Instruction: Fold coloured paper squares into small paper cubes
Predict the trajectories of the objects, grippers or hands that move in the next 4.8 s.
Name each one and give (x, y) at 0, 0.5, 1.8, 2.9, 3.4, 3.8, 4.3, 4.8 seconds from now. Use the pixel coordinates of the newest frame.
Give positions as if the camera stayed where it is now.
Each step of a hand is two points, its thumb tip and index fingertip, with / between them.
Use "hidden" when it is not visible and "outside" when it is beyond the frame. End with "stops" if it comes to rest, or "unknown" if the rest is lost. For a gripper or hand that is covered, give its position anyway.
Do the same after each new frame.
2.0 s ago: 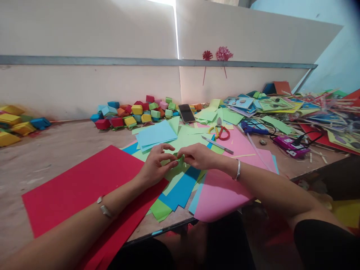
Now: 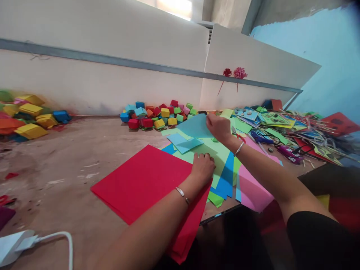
light blue paper square: (196, 126) (210, 152) (211, 163) (211, 160) (212, 161) (220, 167) (221, 169) (214, 162)
left hand: (214, 165)/(210, 163) (207, 165)/(207, 168) (205, 152)/(199, 146) (219, 158)/(212, 154) (217, 155)/(212, 158) (221, 161)/(214, 169) (221, 162)/(215, 168) (210, 156)/(210, 155)
right hand: (208, 118)/(209, 121) (216, 160)/(217, 165) (220, 153)/(216, 156) (226, 153)/(226, 156) (220, 153)/(223, 157) (221, 152)/(219, 154) (218, 153)/(218, 156) (213, 148)/(214, 151)

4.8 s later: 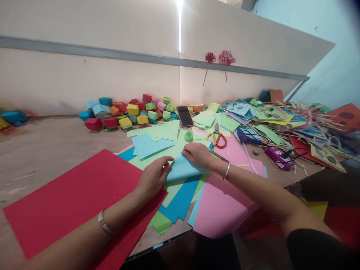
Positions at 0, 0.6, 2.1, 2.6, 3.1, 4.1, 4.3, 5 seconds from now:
light blue paper square: (183, 169) (178, 165) (177, 165) (175, 165) (183, 162) (195, 161) (196, 161) (182, 160)
left hand: (170, 164)/(174, 161) (165, 165)/(168, 167) (153, 173)/(161, 184) (142, 173)/(152, 184) unknown
right hand: (182, 152)/(185, 155) (177, 151)/(180, 152) (177, 151)/(179, 153) (177, 151)/(178, 153) (176, 151)/(178, 151) (182, 151)/(179, 153) (183, 151)/(180, 153) (182, 147)/(182, 149)

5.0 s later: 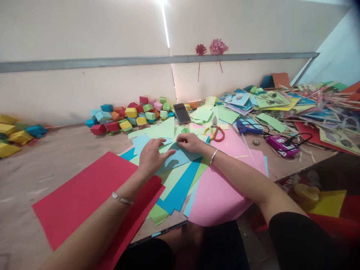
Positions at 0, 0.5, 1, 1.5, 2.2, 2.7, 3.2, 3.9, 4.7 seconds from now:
light blue paper square: (179, 156) (169, 147) (170, 137) (167, 134) (165, 133) (166, 136) (163, 139) (161, 140) (166, 147)
left hand: (174, 149)/(170, 144) (160, 149)/(162, 149) (157, 147)/(154, 139) (154, 145)/(151, 137) (149, 143)/(146, 136) (146, 141)/(144, 144) (152, 145)/(147, 149) (150, 148)/(150, 145) (153, 146)/(155, 143)
right hand: (178, 144)/(178, 145) (176, 147)/(189, 144) (181, 135)/(191, 138) (180, 135)/(186, 134) (180, 134)/(178, 128) (183, 135)/(187, 134) (176, 138)/(178, 133) (175, 143)/(173, 138) (176, 141)/(175, 128)

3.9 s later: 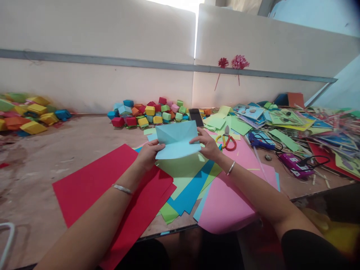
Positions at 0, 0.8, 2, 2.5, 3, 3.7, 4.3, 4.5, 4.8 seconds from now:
light blue paper square: (178, 140) (181, 148) (182, 157) (183, 158) (184, 156) stops
left hand: (167, 146)/(166, 144) (170, 145)/(171, 143) (171, 150)/(173, 151) (172, 151)/(174, 155) (177, 153)/(178, 157) (184, 159)/(179, 156) (181, 163)/(185, 154) stops
right hand: (191, 145)/(189, 141) (191, 144)/(191, 132) (194, 147)/(191, 150) (194, 148)/(193, 151) (193, 149)/(188, 151) (193, 150)/(188, 151) (193, 151)/(191, 153) (187, 166)/(186, 168) (197, 171)/(197, 176)

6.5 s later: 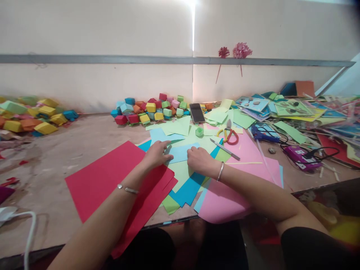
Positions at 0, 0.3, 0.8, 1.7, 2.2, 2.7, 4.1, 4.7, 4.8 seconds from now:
light blue paper square: (180, 153) (178, 154) (180, 150) (186, 155) (187, 150) (187, 147) (190, 155) stops
left hand: (172, 156)/(171, 143) (170, 153)/(170, 149) (165, 142)/(164, 147) (184, 149)/(177, 153) (181, 151)/(177, 152) (186, 150)/(180, 146) (180, 155)/(183, 155) stops
right hand: (192, 160)/(192, 163) (191, 151)/(189, 149) (195, 142)/(192, 145) (186, 143)/(184, 146) (191, 141)/(190, 143) (191, 138)/(189, 141) (189, 145)/(188, 146) (191, 163)/(192, 167) (196, 163)/(197, 168)

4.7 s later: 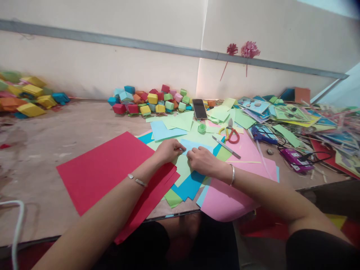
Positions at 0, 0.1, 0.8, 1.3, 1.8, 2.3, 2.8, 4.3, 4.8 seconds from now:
light blue paper square: (192, 148) (192, 148) (195, 150) (193, 146) (193, 149) (188, 145) (185, 145) (184, 136) (180, 133)
left hand: (181, 151)/(185, 151) (182, 151)/(185, 151) (176, 149)/(180, 149) (182, 149)/(181, 139) (179, 144)/(178, 145) (186, 137)/(179, 134) (185, 137)/(178, 130) (175, 138)/(174, 136) (175, 139)/(173, 136)
right hand: (192, 158)/(192, 162) (197, 159)/(197, 164) (215, 167)/(216, 173) (203, 152)/(204, 143) (192, 147)/(196, 138) (190, 142)/(187, 133) (183, 147)/(185, 135) (200, 134)/(194, 127) (193, 142)/(190, 135)

